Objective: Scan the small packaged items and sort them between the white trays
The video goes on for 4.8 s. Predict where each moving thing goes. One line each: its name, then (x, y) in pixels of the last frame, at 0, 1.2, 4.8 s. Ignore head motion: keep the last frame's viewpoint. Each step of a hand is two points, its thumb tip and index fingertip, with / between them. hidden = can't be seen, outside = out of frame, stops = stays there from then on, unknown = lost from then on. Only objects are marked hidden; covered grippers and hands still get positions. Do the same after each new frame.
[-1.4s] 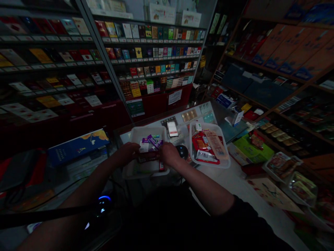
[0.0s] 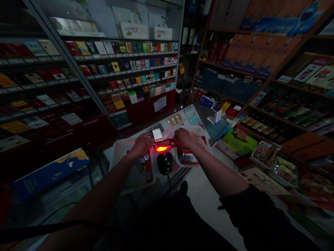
dark red snack packet: (164, 145) (169, 144) (195, 159)
left hand: (153, 144)/(154, 144) (157, 141)/(159, 142) (108, 176)/(111, 173)
right hand: (175, 138)/(176, 137) (180, 137)/(181, 138) (144, 184)/(141, 185)

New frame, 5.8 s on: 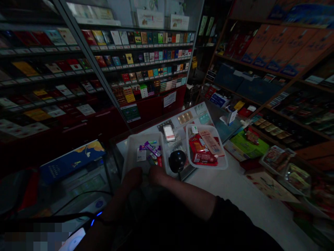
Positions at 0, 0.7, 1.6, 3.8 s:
green chewing gum pack: (146, 175) (154, 159) (175, 144) (179, 141)
left hand: (138, 176)/(141, 174) (148, 161)/(148, 158) (175, 144)/(171, 142) (176, 140)/(177, 142)

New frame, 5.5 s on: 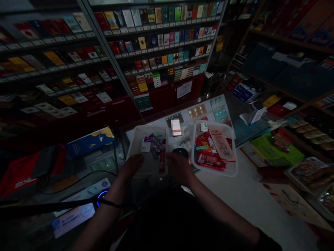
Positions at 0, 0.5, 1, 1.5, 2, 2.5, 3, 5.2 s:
green and purple candy stick: hidden (149, 156) (150, 157) (147, 157) (159, 153) (174, 148) (184, 142) (183, 139)
left hand: (145, 156)/(144, 156) (152, 157)/(150, 159) (148, 162)/(150, 160) (140, 164)/(146, 158) (151, 153)/(153, 149) (168, 149)/(165, 146) (177, 146)/(177, 142) unknown
right hand: (169, 162)/(164, 157) (151, 161)/(152, 157) (151, 162)/(148, 163) (155, 156)/(154, 148) (167, 154)/(169, 153) (183, 152)/(182, 147) (192, 143)/(191, 141) (189, 141)/(187, 139)

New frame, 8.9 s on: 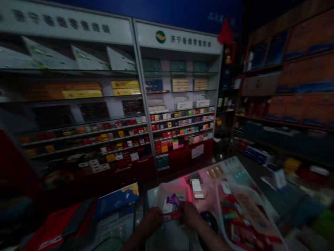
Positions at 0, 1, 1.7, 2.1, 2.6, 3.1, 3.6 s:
red candy stick pack: (171, 216) (196, 199) (209, 200) (212, 202) (212, 203) (214, 202) (236, 204)
right hand: (184, 216)/(179, 214) (209, 199)/(209, 205) (224, 200)/(222, 202) (224, 202)/(223, 203) (224, 203)/(222, 203) (227, 202)/(225, 204) (248, 205)/(245, 204)

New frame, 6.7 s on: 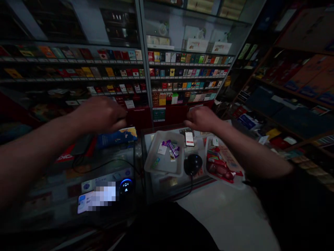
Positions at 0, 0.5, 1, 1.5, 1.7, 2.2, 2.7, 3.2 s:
bright green chewing gum pack: (157, 161) (157, 161) (156, 161) (161, 160) (167, 157) (189, 150) (203, 147) (203, 146)
left hand: (130, 123)/(126, 123) (151, 160)/(150, 161) (151, 165)/(151, 166) (156, 163)/(156, 163) (161, 160)/(162, 157) (184, 150)/(181, 149) (198, 147)/(195, 147) (195, 147)/(196, 145)
right hand: (169, 145)/(168, 141) (163, 163)/(158, 162) (159, 161)/(158, 161) (167, 161)/(165, 158) (173, 160)/(171, 158) (192, 153)/(194, 152) (207, 149)/(208, 148) (208, 148)/(207, 147)

